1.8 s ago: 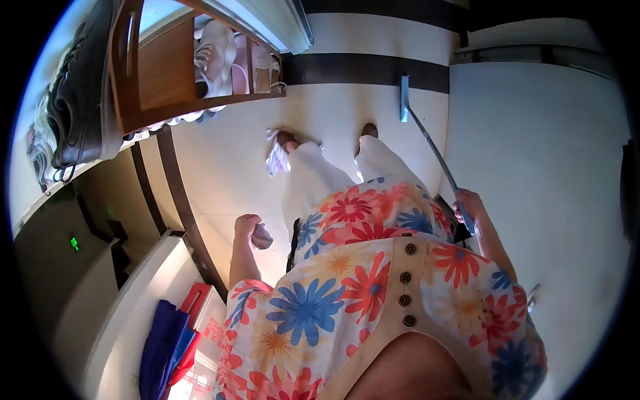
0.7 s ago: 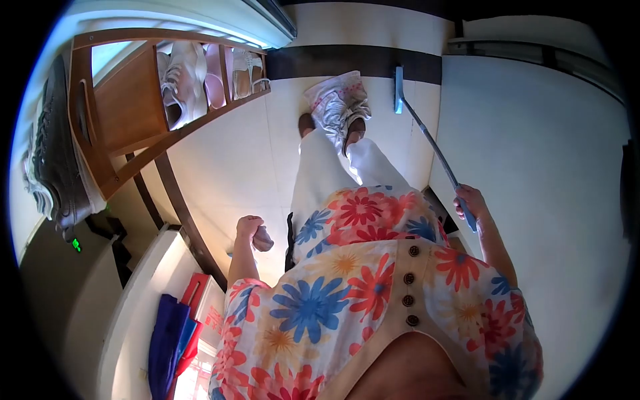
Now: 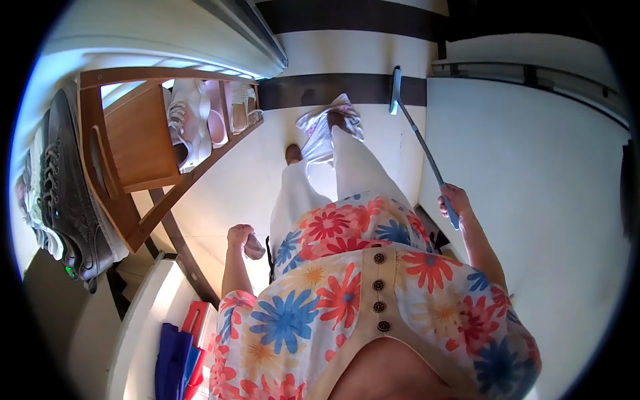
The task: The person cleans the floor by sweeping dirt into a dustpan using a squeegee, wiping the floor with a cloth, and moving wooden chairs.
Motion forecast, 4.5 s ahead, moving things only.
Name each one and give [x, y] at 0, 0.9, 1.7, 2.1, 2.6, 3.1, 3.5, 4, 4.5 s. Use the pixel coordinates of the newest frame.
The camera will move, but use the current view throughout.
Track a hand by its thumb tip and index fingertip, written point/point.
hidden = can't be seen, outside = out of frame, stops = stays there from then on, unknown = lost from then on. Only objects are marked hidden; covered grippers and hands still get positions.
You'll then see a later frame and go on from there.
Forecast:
blue long-handled squeegee broom: [418, 135] [392, 88] [324, 67] [328, 70] [331, 73] [320, 69] [314, 72] [274, 111] hidden
small gray-brown rag: [254, 247] [317, 264] [399, 265] [404, 247] [399, 238] [422, 243] [419, 243] [356, 265] [315, 299]
left hand: [252, 229]/[251, 228] [308, 249]/[307, 247] [386, 261]/[386, 259] [390, 249]/[388, 247] [384, 238]/[384, 236] [407, 240]/[405, 240] [403, 243]/[402, 242] [337, 262]/[338, 260] [301, 295]/[301, 293]
right hand: [443, 186]/[442, 188] [443, 119]/[444, 120] [378, 45]/[384, 43] [378, 45]/[385, 45] [383, 49]/[389, 48] [358, 43]/[364, 41] [346, 44]/[353, 41] [338, 70]/[348, 66] [285, 159]/[297, 159]

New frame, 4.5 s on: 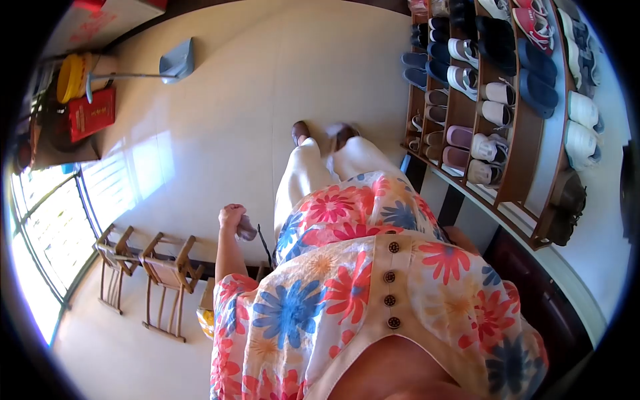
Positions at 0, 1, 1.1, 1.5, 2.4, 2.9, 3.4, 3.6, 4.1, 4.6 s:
small gray-brown rag: [246, 228] [224, 131] [235, 83] [269, 10] outside outside outside outside outside outside
left hand: [244, 209]/[243, 207] [228, 111]/[228, 111] [242, 65]/[242, 66] outside/[276, 2] outside outside outside outside outside outside
right hand: [440, 230]/[440, 238] [451, 159]/[457, 169] [462, 140]/[469, 149] [486, 67]/[494, 75] outside outside outside outside outside unknown

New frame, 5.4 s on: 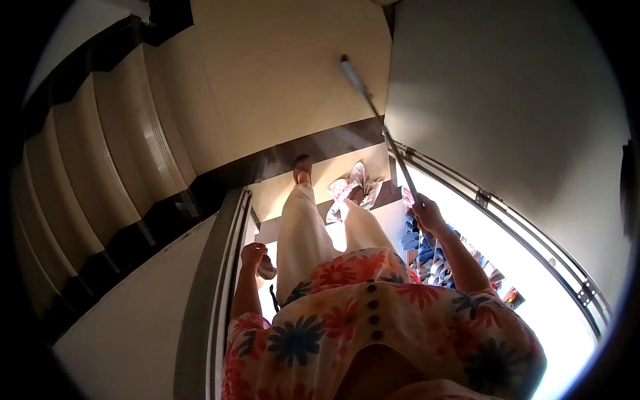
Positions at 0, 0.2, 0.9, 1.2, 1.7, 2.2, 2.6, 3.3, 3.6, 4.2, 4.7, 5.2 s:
blue long-handled squeegee broom: [382, 125] [382, 137] [363, 39] outside outside outside [345, 88] [223, 150] [289, 188] [304, 225] [365, 175] [341, 223]
blue long-handled dustpan: [245, 291] [245, 291] [245, 291] [245, 291] [245, 291] [245, 291] [245, 291] [245, 291] [245, 291] [245, 291] [245, 291] [245, 248]
small gray-brown rag: [266, 267] [266, 266] [289, 265] [323, 262] [338, 255] [359, 272] [323, 274] [357, 306] [362, 301] [368, 311] [300, 332] [266, 341]
left hand: [266, 250]/[264, 248] [266, 249]/[264, 248] [280, 249]/[281, 248] [311, 243]/[312, 243] [321, 239]/[326, 238] [350, 262]/[350, 263] [313, 264]/[314, 263] [346, 297]/[348, 296] [351, 294]/[351, 293] [358, 307]/[357, 306] [290, 332]/[282, 336] [252, 342]/[242, 341]
right hand: [414, 201]/[410, 202] [387, 195]/[388, 195] [393, 90]/[390, 79] [405, 7]/outside outside [357, 6]/outside [443, 119]/[427, 101] [302, 155]/[279, 144] [371, 165]/[348, 165] [372, 192]/[354, 196] [449, 179]/[429, 170] [416, 247]/[412, 239]

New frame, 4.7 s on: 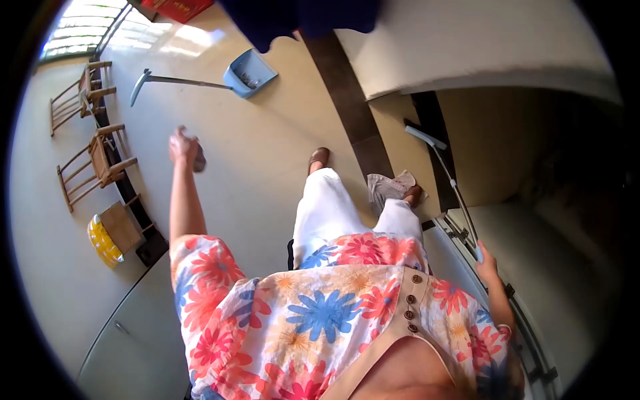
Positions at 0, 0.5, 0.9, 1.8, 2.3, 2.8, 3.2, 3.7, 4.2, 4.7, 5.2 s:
blue long-handled squeegee broom: [453, 184] [434, 168] [369, 123] [471, 157] [514, 145] [468, 157] [497, 181] [473, 189] [444, 149] [442, 144] [446, 140]
blue long-handled dustpan: [248, 76] [277, 55] [290, 45] [414, 110] [484, 133] [483, 103] [486, 101] [478, 94] [471, 86] stops
small gray-brown rag: [198, 158] [167, 107] [175, 120] [211, 158] [356, 116] [400, 78] [402, 72] [396, 63] [390, 54] [385, 64] [365, 81]
left hand: [195, 140]/[183, 129] [164, 83]/[163, 69] [184, 100]/[179, 99] [242, 128]/[222, 124] [396, 109]/[379, 97] [436, 83]/[423, 71] [436, 78]/[423, 66] [430, 73]/[421, 59] [425, 67]/[416, 53] [422, 72]/[410, 59] [405, 79]/[391, 70]
right hand: [483, 260]/[484, 239] [469, 253]/[465, 247] [418, 196]/[416, 199] [502, 216]/[497, 212] [512, 198]/[511, 190] [455, 223]/[463, 212] [467, 206]/[474, 204] [431, 230]/[437, 222] [423, 227]/[433, 214] [430, 228]/[440, 212] [433, 212]/[441, 194]

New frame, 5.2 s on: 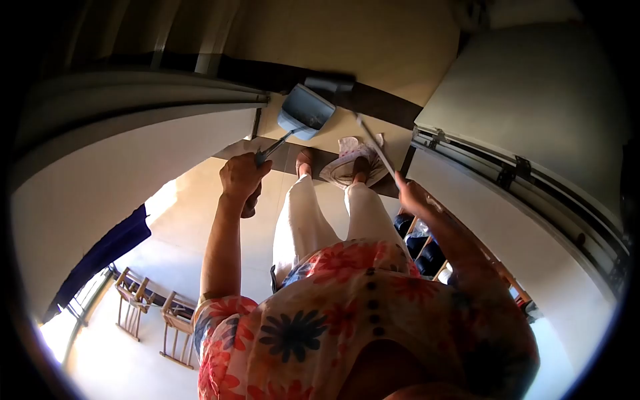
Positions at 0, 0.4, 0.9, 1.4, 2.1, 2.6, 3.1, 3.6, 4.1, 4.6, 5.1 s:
blue long-handled squeegee broom: [362, 125] [360, 84] [341, 169] [311, 185] [294, 215] [326, 195] [315, 212] [394, 187] [323, 171] [310, 224] [431, 138]
blue long-handled dustpan: [305, 113] [307, 138] [278, 175] [252, 210] [238, 226] [238, 227] [244, 225] [252, 222] [249, 221] [251, 230] [303, 164]
small gray-brown rag: [250, 203] [266, 241] [261, 262] [247, 288] [242, 305] [232, 307] [229, 306] [227, 307] [229, 306] [227, 306] [235, 259]
left hand: [269, 164]/[256, 167] [274, 205]/[262, 211] [261, 231]/[254, 237] [247, 262]/[242, 266] [239, 282]/[234, 286] [233, 286]/[227, 288] [231, 287]/[224, 288] [230, 287]/[223, 288] [229, 286]/[223, 287] [228, 287]/[221, 285] [249, 229]/[237, 226]
right hand: [405, 191]/[399, 170] [411, 139]/[404, 120] [409, 218]/[401, 201] [373, 232]/[365, 217] [365, 250]/[354, 234] [369, 251]/[366, 234] [384, 264]/[377, 246] [414, 255]/[419, 235] [360, 232]/[356, 211] [376, 266]/[369, 252] [442, 223]/[447, 201]

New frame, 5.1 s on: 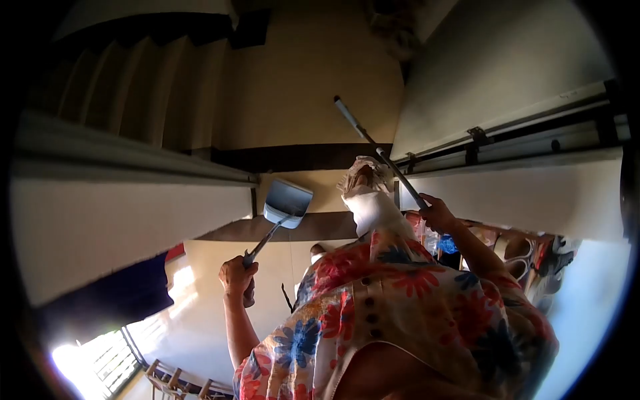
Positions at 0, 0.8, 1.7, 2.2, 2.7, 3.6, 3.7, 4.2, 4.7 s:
blue long-handled squeegee broom: [380, 151] [361, 28] [334, 11] outside outside outside outside outside outside
blue long-handled dustpan: [287, 204] [306, 20] outside [311, 0] outside outside outside outside outside
small gray-brown rag: [248, 294] [258, 46] [289, 7] [263, 20] [280, 17] [289, 11] [297, 6] outside outside
left hand: [255, 266]/[245, 266] [275, 33]/[266, 36] outside/[295, 1] [283, 12]/[273, 15] [296, 6]/[290, 10] [307, 0]/[299, 3] outside/[307, 1] outside outside
right hand: [421, 214]/[419, 195] [388, 49]/[387, 46] [369, 17]/[369, 20] outside outside outside outside outside outside

